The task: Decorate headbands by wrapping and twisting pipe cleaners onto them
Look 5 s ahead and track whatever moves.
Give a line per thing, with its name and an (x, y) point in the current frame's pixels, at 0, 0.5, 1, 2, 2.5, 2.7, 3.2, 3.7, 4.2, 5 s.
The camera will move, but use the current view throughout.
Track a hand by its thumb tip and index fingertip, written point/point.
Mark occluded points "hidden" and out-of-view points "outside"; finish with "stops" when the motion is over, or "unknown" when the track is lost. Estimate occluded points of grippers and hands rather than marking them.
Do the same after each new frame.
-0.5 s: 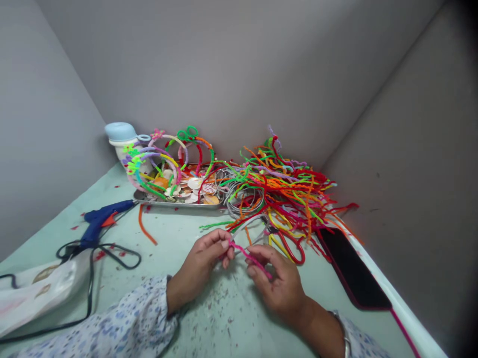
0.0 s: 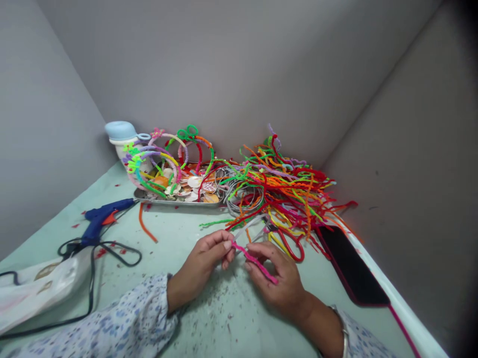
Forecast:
pink pipe cleaner: (253, 261) (260, 276) (260, 284) (256, 300) (261, 304) (264, 305) (271, 288) (266, 268) (258, 252) (254, 243)
thin silver metal headband: (254, 220) (259, 234) (254, 243) (252, 244) (251, 242) (251, 242) (248, 234) (246, 235) (244, 230) (241, 226)
left hand: (233, 243)/(236, 246) (240, 250)/(243, 253) (242, 256)/(243, 261) (245, 261)/(246, 267) (246, 263)/(250, 267) (245, 264)/(251, 268) (244, 267)/(252, 268) (242, 266)/(248, 267) (242, 267)/(247, 269) (241, 263)/(245, 268)
right hand: (250, 264)/(248, 249) (254, 264)/(245, 256) (261, 266)/(248, 261) (256, 268)/(249, 262) (255, 268)/(252, 262) (257, 267)/(252, 263) (257, 267)/(252, 265) (255, 268)/(250, 261) (256, 265)/(255, 271) (253, 259)/(249, 266)

